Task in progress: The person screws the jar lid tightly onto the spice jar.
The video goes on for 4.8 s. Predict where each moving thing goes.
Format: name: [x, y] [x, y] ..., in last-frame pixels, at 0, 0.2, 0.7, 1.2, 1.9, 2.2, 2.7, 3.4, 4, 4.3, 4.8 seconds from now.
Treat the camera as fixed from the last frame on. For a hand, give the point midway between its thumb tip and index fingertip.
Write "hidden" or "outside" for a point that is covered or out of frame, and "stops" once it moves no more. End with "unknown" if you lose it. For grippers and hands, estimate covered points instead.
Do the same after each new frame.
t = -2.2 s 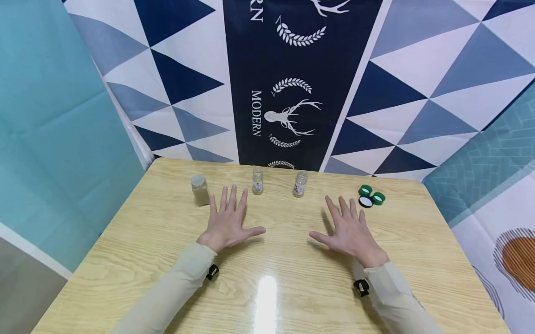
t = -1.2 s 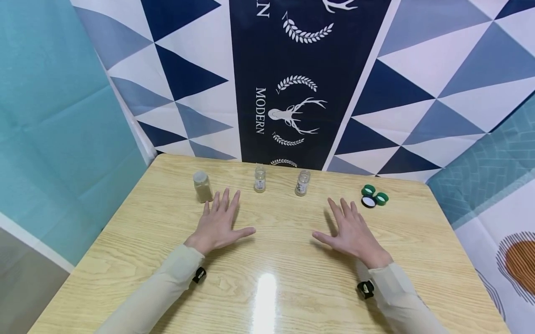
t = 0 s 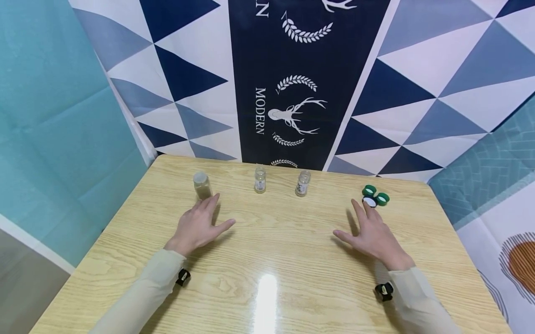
square glass spice jar: [202, 186] [202, 186] [202, 186] [202, 186] [202, 186] [202, 186] [202, 188] [205, 190] [208, 192] stops
left hand: [234, 206] [229, 207] [215, 207] [206, 190] [206, 177] [209, 177] [210, 179] [212, 185] [217, 188] [217, 190] [219, 192]
right hand: [353, 215] [358, 215] [366, 209] [368, 206] [374, 203] [376, 203] [377, 201] [377, 202] [378, 201] [377, 202] [380, 205]

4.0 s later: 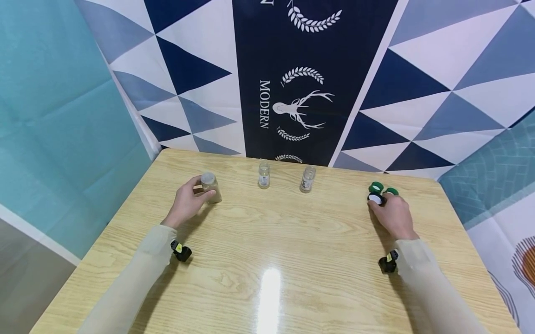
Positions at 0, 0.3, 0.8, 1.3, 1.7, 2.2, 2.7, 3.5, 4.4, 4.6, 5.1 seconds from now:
square glass spice jar: [211, 187] [211, 189] [213, 190] [216, 193] [220, 195] [221, 196] [224, 198] [229, 200] [240, 204] [243, 204] [247, 205]
black jar lid: [375, 199] [376, 200] [378, 203] [377, 204] [373, 207] [369, 208] [364, 207] [360, 206] [354, 206] stops
left hand: [220, 184] [220, 186] [222, 188] [226, 190] [229, 193] [231, 194] [231, 193] [234, 194] [246, 200] [248, 201] [253, 201]
right hand: [385, 199] [384, 199] [388, 203] [387, 204] [382, 207] [378, 210] [373, 208] [369, 207] [364, 206] stops

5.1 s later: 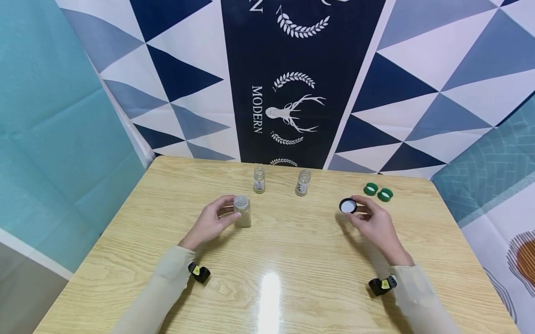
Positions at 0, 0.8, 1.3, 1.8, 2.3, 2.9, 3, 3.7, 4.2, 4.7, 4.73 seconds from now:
square glass spice jar: [242, 211] [248, 212] [250, 213] [253, 213] [254, 213] [258, 214] [259, 214] [263, 214] [266, 215] stops
black jar lid: [348, 206] [343, 203] [341, 204] [337, 205] [333, 206] [327, 204] [326, 203] [320, 203] stops
left hand: [248, 207] [255, 208] [257, 208] [259, 209] [260, 209] [264, 210] [264, 210] [269, 210] [272, 211] stops
right hand: [357, 206] [353, 203] [351, 204] [347, 204] [344, 206] [336, 204] [336, 204] [329, 203] stops

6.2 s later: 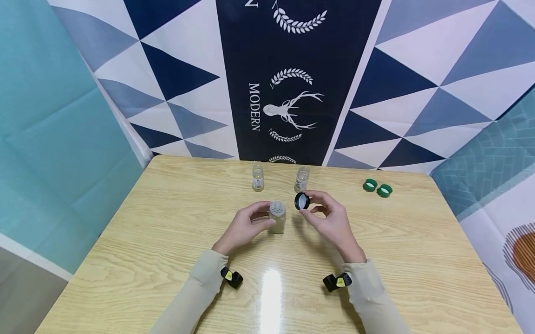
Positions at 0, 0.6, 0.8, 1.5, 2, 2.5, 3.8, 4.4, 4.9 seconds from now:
black jar lid: [302, 201] [299, 203] [297, 204] [295, 206] [294, 206] [294, 207] [288, 211] stops
right hand: [312, 202] [308, 204] [306, 205] [305, 207] [304, 207] [302, 208] [296, 213] stops

